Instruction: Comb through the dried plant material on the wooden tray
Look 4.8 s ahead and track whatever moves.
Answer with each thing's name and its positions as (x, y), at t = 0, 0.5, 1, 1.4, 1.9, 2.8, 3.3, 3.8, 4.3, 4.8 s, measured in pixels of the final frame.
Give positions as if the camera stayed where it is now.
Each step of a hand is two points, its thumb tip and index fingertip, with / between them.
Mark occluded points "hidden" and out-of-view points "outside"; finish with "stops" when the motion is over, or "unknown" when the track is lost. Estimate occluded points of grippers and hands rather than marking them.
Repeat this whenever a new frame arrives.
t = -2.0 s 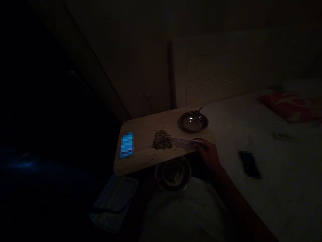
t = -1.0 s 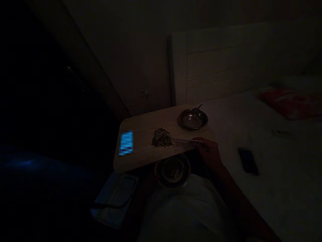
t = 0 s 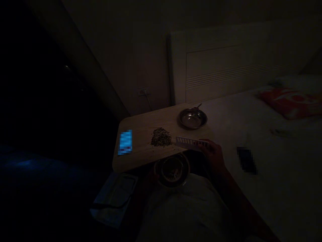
white plastic comb: (192, 143) (190, 146) (188, 146) (189, 144) (183, 139) (183, 139) (185, 141) stops
right hand: (199, 145)/(198, 142) (197, 146)/(196, 145) (195, 146)/(194, 144) (195, 145)/(195, 143) (191, 140)/(188, 138) (190, 140)/(188, 139) (193, 141)/(190, 140) stops

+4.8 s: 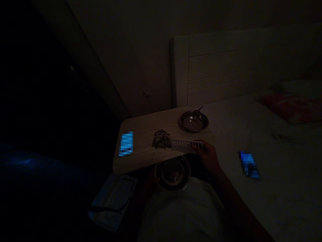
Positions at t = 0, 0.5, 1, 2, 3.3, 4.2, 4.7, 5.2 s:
right hand: (193, 146)/(192, 145) (190, 148)/(188, 146) (193, 150)/(191, 149) (197, 151)/(196, 149) (190, 148)/(188, 147) (195, 151)/(192, 149) (197, 149)/(195, 147) (195, 152)/(193, 151)

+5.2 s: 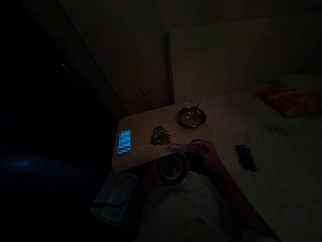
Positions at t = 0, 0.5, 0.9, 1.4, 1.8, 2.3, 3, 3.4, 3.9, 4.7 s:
white plastic comb: (184, 147) (190, 142) (186, 151) (187, 148) (189, 143) (188, 143) (186, 143) stops
right hand: (192, 147)/(190, 145) (195, 142)/(197, 142) (190, 147)/(194, 148) (191, 146)/(194, 148) (193, 142)/(196, 144) (192, 142)/(194, 144) (190, 141)/(192, 144) stops

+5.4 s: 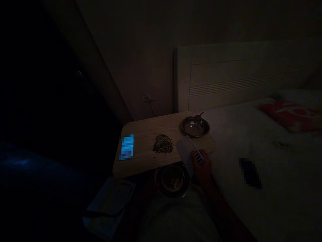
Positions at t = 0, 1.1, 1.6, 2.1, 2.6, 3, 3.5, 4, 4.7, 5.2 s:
white plastic comb: (189, 153) (201, 143) (191, 150) (189, 149) (187, 150) (188, 152) (191, 154) (188, 153) (188, 152) (196, 150)
right hand: (193, 153)/(194, 156) (207, 146)/(209, 146) (195, 151)/(196, 150) (194, 151)/(195, 149) (192, 151)/(193, 150) (194, 152)/(195, 152) (195, 154)/(197, 152) (192, 153)/(193, 152) (192, 152)/(194, 151) (202, 149)/(204, 148)

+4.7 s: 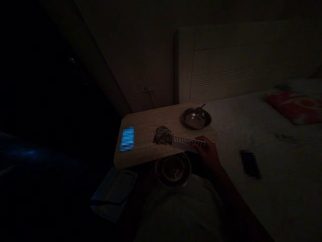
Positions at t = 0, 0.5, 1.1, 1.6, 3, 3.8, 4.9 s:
white plastic comb: (189, 144) (196, 141) (189, 148) (190, 147) (189, 145) (187, 147) (185, 150)
right hand: (193, 144)/(194, 143) (203, 141)/(205, 140) (193, 145)/(197, 147) (194, 144)/(198, 146) (193, 144)/(195, 144) (192, 146)/(195, 146) (189, 147)/(192, 148)

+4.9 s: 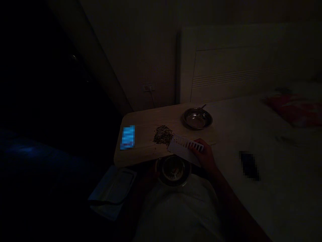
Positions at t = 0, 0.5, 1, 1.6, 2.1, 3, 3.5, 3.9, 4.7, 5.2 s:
white plastic comb: (186, 149) (188, 147) (183, 147) (182, 147) (191, 146) (194, 140) (190, 137) (189, 138) (195, 140) (192, 147)
right hand: (190, 147)/(193, 147) (193, 145)/(196, 146) (187, 145)/(191, 146) (186, 145)/(188, 146) (195, 145)/(198, 146) (198, 139)/(200, 141) (194, 138)/(194, 140) (193, 138)/(194, 139) (200, 140)/(202, 142) (197, 144)/(200, 147)

